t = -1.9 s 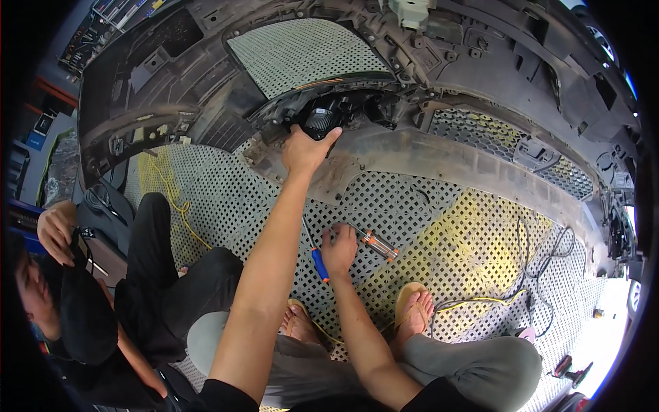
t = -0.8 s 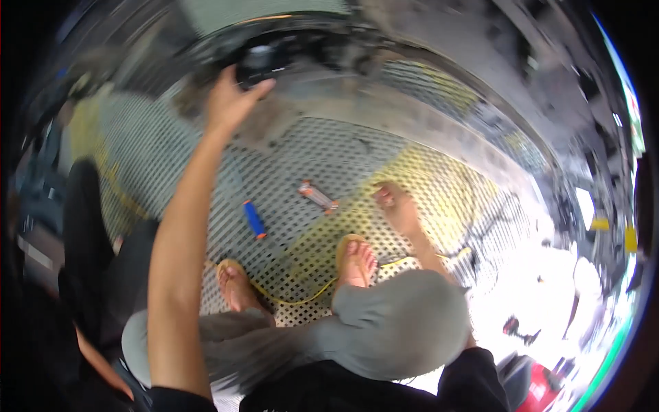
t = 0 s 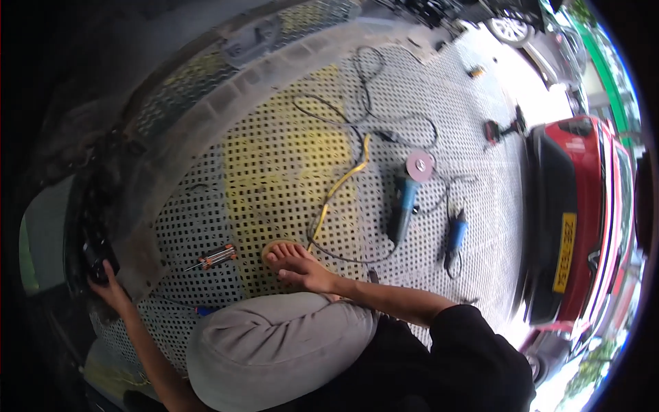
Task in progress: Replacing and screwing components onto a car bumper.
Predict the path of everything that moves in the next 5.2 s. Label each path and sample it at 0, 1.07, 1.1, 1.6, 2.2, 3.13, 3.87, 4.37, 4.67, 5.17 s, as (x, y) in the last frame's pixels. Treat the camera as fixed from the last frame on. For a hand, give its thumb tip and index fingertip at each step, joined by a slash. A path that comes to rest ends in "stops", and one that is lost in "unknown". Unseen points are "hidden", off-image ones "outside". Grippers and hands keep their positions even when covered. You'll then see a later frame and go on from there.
black plastic bracket: hidden hidden hidden (397, 371) (400, 362) (270, 378) (269, 365) stops
left hand: (106, 262)/(90, 269) (211, 343)/(201, 333) (215, 346)/(202, 338) (375, 355)/(385, 377) (391, 349)/(387, 351) (284, 373)/(282, 377) (286, 366)/(290, 368) (285, 358)/(292, 362) (281, 362)/(289, 367) (284, 361)/(287, 364)
right hand: (284, 280)/(278, 265) (200, 264)/(205, 257) (185, 282)/(187, 274) (198, 362)/(197, 358) (188, 306)/(188, 301) (180, 281)/(183, 277) (185, 286)/(185, 284) (194, 269)/(193, 267) (195, 269)/(193, 267) (196, 254)/(194, 252)

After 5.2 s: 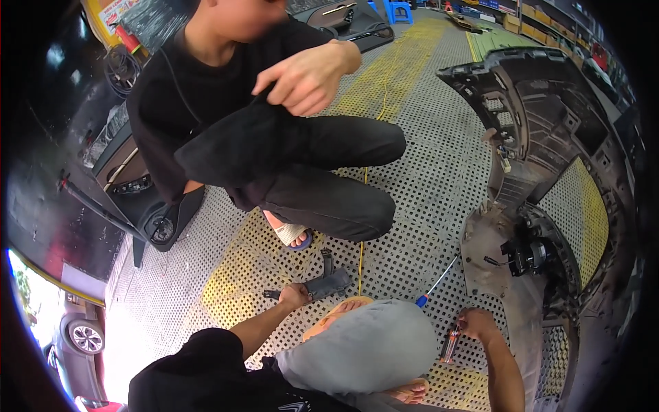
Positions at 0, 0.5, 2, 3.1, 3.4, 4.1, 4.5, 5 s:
left hand: (311, 301)/(305, 298) (311, 298)/(308, 288) (309, 297)/(311, 290) (284, 283)/(293, 284) (312, 296)/(307, 298) (313, 300)/(313, 299) (315, 301)/(307, 296) (316, 299)/(314, 298)
right hand: (461, 325)/(462, 320) (463, 326)/(463, 322) (463, 331)/(463, 327) (478, 331)/(479, 328) (483, 335)/(483, 333) stops

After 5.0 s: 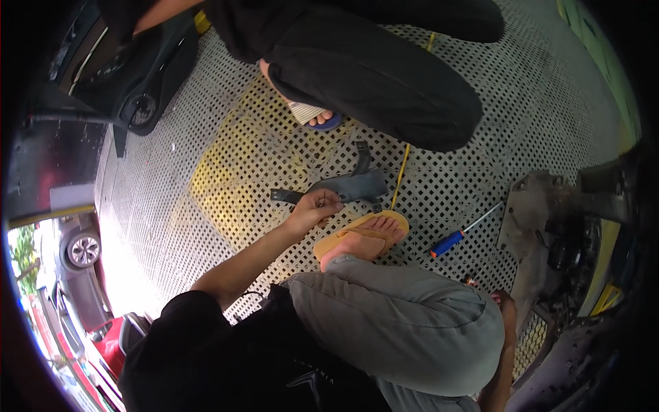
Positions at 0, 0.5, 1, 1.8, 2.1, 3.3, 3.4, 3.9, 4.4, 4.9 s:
small metal screw: hidden hidden (494, 305) (506, 307) (535, 308) (564, 263) stops
small metal screw: hidden hidden hidden (538, 288) (570, 281) hidden hidden hidden hidden hidden
left hand: (339, 207)/(336, 203) (445, 215)/(450, 219) (503, 295)/(496, 293) (544, 288)/(538, 287) (570, 282)/(570, 278) (571, 268)/(572, 269) (571, 268)/(572, 269) (572, 269)/(572, 269) (576, 264)/(578, 269) (566, 266)/(575, 263)
right hand: (492, 298)/(494, 295) (488, 282)/(492, 272) (493, 296)/(505, 293) (504, 309)/(510, 306) (533, 311)/(537, 305) (560, 263)/(562, 266) stops

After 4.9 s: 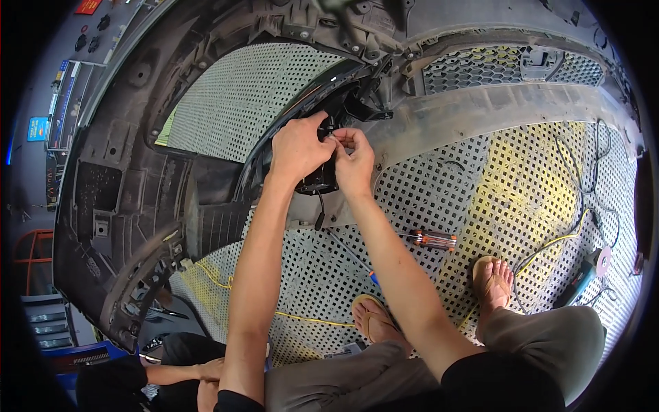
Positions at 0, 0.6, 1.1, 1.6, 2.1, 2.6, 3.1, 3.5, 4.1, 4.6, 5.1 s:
blue-handled screwdriver: (370, 273) (370, 273) (373, 274) (402, 270) (352, 230) (351, 230) (351, 235) (348, 236) (336, 234) (336, 235) (346, 232)
right hand: (335, 140)/(338, 134) (336, 140)/(338, 136) (376, 278)/(388, 266) (405, 280)/(411, 270) (355, 243)/(355, 238) (354, 244)/(353, 239) (353, 247)/(360, 241) (360, 243)/(346, 248) (328, 243)/(333, 244) (350, 240)/(332, 239) (340, 240)/(343, 247)

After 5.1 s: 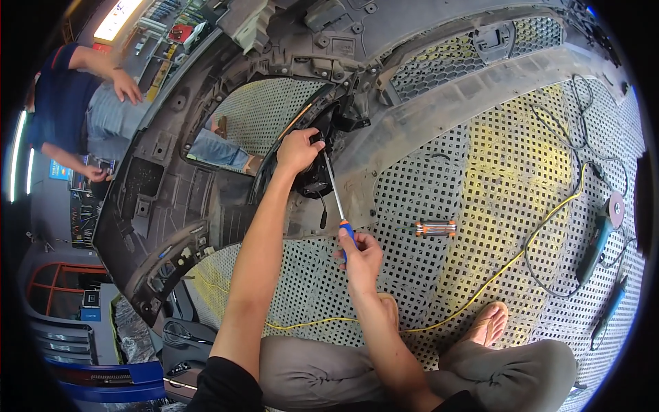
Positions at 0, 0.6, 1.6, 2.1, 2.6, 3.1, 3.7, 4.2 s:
right hand: (340, 231)/(346, 240) (347, 231)/(346, 238) (351, 232)/(352, 231) (350, 230)/(341, 234) (349, 230)/(350, 235) (346, 231)/(351, 235) (344, 227)/(346, 231) (363, 218)/(344, 228)

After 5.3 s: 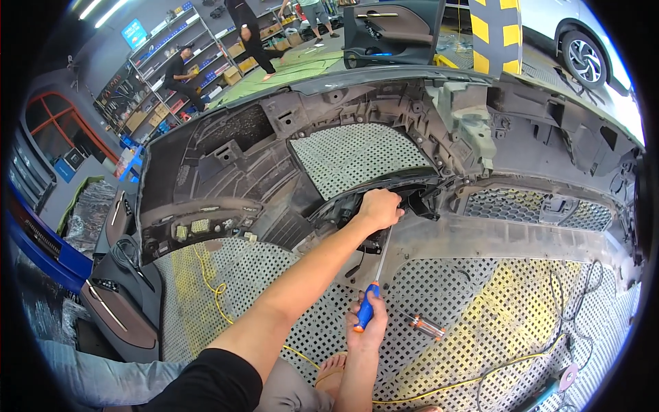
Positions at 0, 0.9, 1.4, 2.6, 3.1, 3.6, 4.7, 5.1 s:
left hand: (402, 213)/(395, 206) (402, 213)/(394, 205) (403, 214)/(396, 205) (400, 198)/(388, 205) (395, 198)/(392, 198) (391, 198)/(389, 195) (393, 193)/(385, 197) (396, 196)/(382, 200)
right hand: (376, 293)/(372, 293) (371, 293)/(371, 288) (365, 291)/(367, 289) (365, 290)/(372, 283) (367, 291)/(364, 282) (376, 293)/(366, 283) (377, 292)/(370, 279) (371, 288)/(374, 279)

